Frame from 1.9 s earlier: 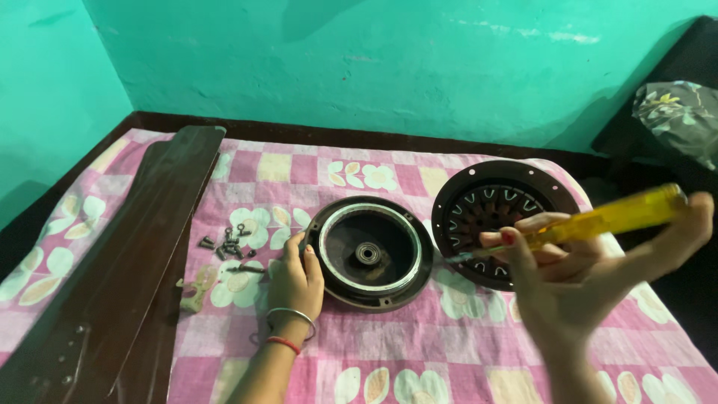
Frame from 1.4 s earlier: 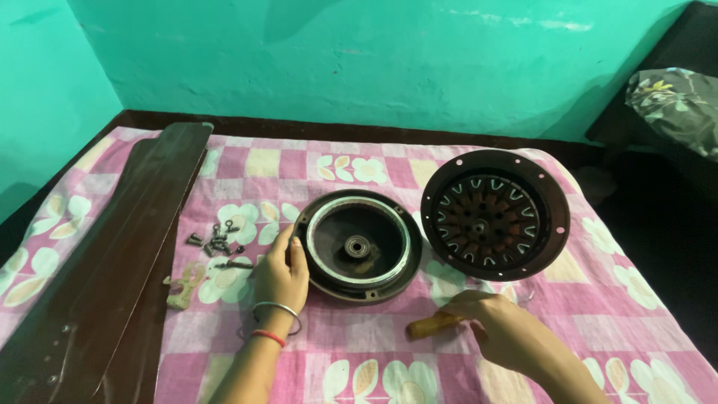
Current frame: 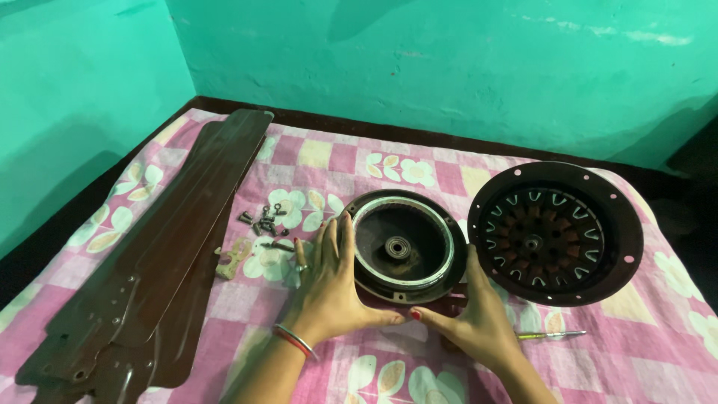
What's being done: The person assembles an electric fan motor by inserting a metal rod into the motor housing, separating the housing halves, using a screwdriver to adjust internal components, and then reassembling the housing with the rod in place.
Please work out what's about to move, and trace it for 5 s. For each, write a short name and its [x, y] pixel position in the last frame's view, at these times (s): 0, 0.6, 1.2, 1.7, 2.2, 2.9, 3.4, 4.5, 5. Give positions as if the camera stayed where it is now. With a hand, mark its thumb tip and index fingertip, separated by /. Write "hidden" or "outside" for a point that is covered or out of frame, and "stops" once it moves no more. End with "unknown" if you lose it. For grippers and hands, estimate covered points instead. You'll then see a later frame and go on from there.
left hand: [400, 322]/[343, 212] [397, 317]/[336, 214] [421, 328]/[375, 224] [498, 301]/[485, 217] [539, 275]/[629, 228] [625, 285]/[566, 179] [530, 272]/[625, 256] [549, 288]/[561, 193] [561, 317]/[529, 225]
right hand: [415, 310]/[473, 232] [411, 311]/[466, 236] [578, 267]/[591, 271] [645, 266]/[598, 247] [659, 262]/[603, 235] [647, 265]/[594, 241] [647, 269]/[589, 243] [647, 271]/[588, 243] [655, 276]/[595, 246]

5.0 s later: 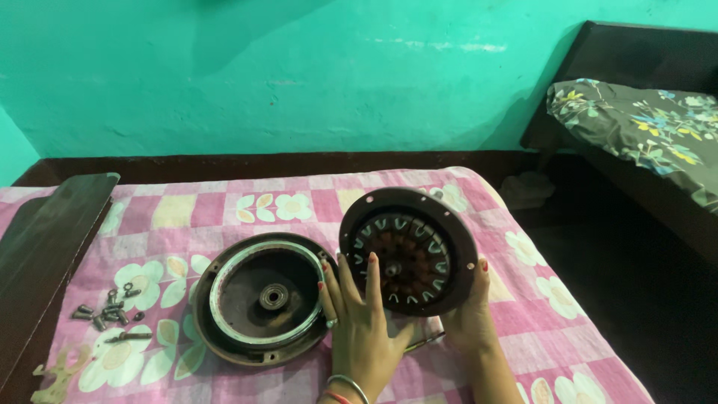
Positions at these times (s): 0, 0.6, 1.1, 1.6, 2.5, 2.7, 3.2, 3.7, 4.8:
motor housing half with stator and rod: [408, 251] [411, 250] [415, 255] [416, 257] [290, 257] [238, 269] [234, 282] [241, 291] [245, 293]
motor housing half with silver ring and bearing: [267, 299] [267, 299] [267, 299] [267, 299] [245, 302] [225, 334] [241, 359] [243, 364] hidden
left hand: [420, 325]/[369, 248] [400, 308]/[393, 266] [388, 304]/[386, 262] [352, 302]/[339, 253] [278, 365]/[163, 298] [274, 368]/[156, 301] [270, 368]/[150, 305] [271, 368]/[155, 300] [274, 368]/[153, 298]
right hand: [487, 263]/[444, 244] [472, 254]/[442, 241] [450, 229]/[432, 237] [464, 221]/[446, 240] [341, 183]/[333, 222] [265, 188]/[269, 228] [233, 200]/[244, 246] [236, 212]/[246, 255] [244, 216]/[251, 264]

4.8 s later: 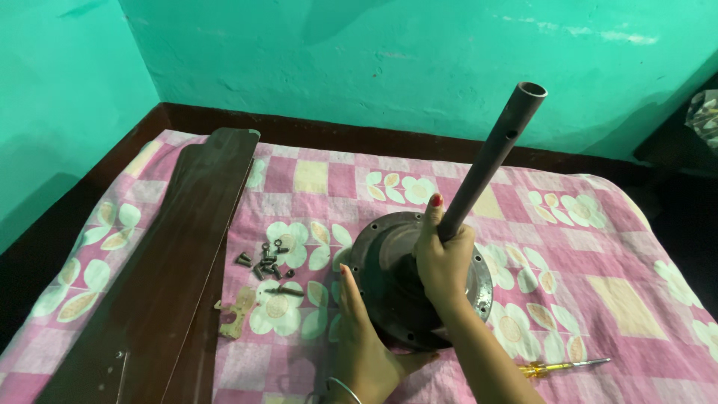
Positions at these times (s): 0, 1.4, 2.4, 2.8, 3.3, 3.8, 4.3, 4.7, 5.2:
left hand: [439, 357]/[335, 264] [436, 363]/[348, 262] [420, 356]/[353, 250] [422, 361]/[359, 250] [423, 357]/[365, 247] [439, 355]/[366, 254] [438, 355]/[369, 255] [420, 361]/[364, 256] [419, 357]/[366, 253]
right hand: [432, 202]/[428, 251] [431, 370]/[513, 265] [433, 359]/[513, 269] [432, 359]/[516, 265] [429, 355]/[502, 260] [433, 358]/[498, 265] [436, 358]/[504, 266] [435, 365]/[506, 268] outside/[489, 365]

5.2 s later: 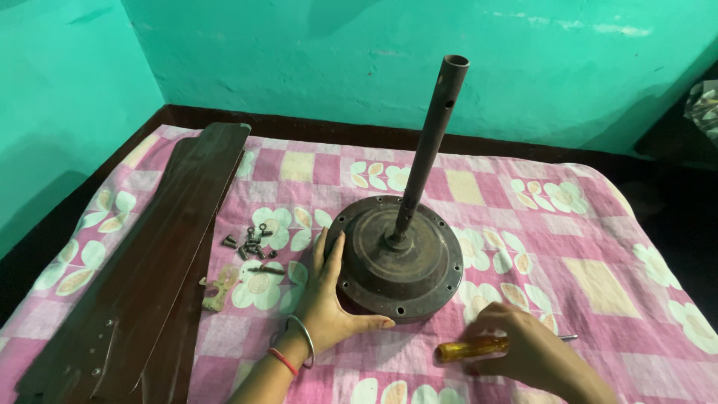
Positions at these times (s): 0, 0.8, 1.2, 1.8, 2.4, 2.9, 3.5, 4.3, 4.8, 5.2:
yellow-handled screwdriver: [494, 346] [447, 252] [414, 264] [440, 270] [581, 226] [465, 348] [477, 356] stops
left hand: [387, 326]/[336, 230] [389, 327]/[334, 231] [389, 328]/[337, 231] [391, 331]/[320, 228] [387, 330]/[320, 228] [390, 332]/[325, 229] [279, 244]/[272, 229] [297, 251]/[274, 230] [321, 264]/[317, 248] [405, 321]/[401, 312]
right hand: [470, 374]/[458, 334] [450, 248]/[490, 185] [405, 268]/[440, 206] [434, 283]/[471, 223] [538, 240]/[613, 169] [459, 364]/[432, 335] [400, 278]/[399, 254] [407, 280]/[406, 257] [449, 260]/[460, 238] [456, 256]/[450, 240]

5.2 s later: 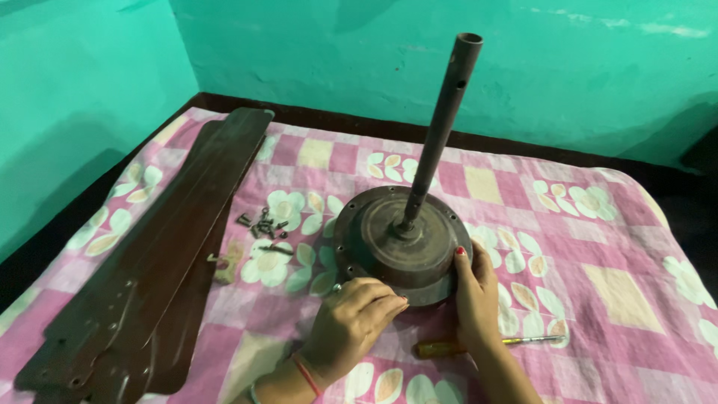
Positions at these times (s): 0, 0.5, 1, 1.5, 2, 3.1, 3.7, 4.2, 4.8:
small dark screw: hidden hidden hidden hidden hidden [255, 226] [410, 284] [412, 293] [415, 296]
left hand: [403, 308]/[400, 298] [403, 311]/[406, 293] [402, 313]/[409, 298] [403, 313]/[410, 296] [388, 297]/[389, 270] [255, 236]/[250, 226] [408, 285]/[413, 277] [408, 294]/[413, 286] [410, 298]/[414, 290]

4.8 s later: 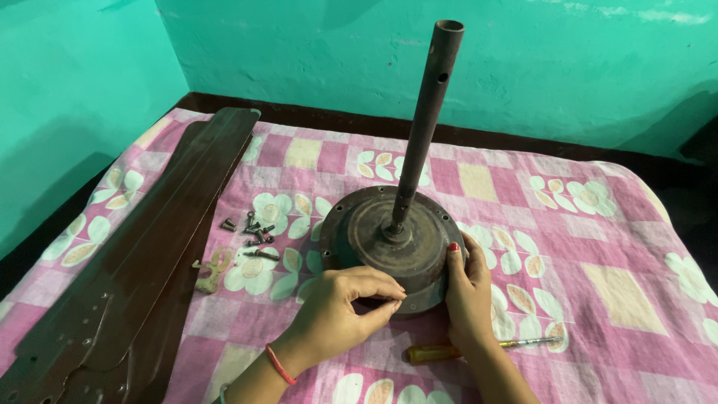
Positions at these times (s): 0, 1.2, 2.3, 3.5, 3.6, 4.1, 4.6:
yellow-handled screwdriver: [458, 351] [458, 351] [346, 191] [411, 220] [412, 221] [410, 221] [425, 215]
small dark screw: [401, 302] [395, 304] [385, 300] [395, 300] [395, 299] hidden hidden
left hand: [396, 304]/[400, 296] [385, 292]/[389, 284] [328, 204]/[263, 107] [405, 223]/[404, 136] [403, 223]/[402, 138] [426, 240]/[406, 147] [441, 245]/[440, 149]
right hand: [453, 247]/[452, 232] [445, 317]/[458, 320] [389, 315]/[388, 288] [393, 310]/[396, 293] [392, 311]/[395, 293] [393, 311]/[392, 288] [390, 310]/[390, 286]

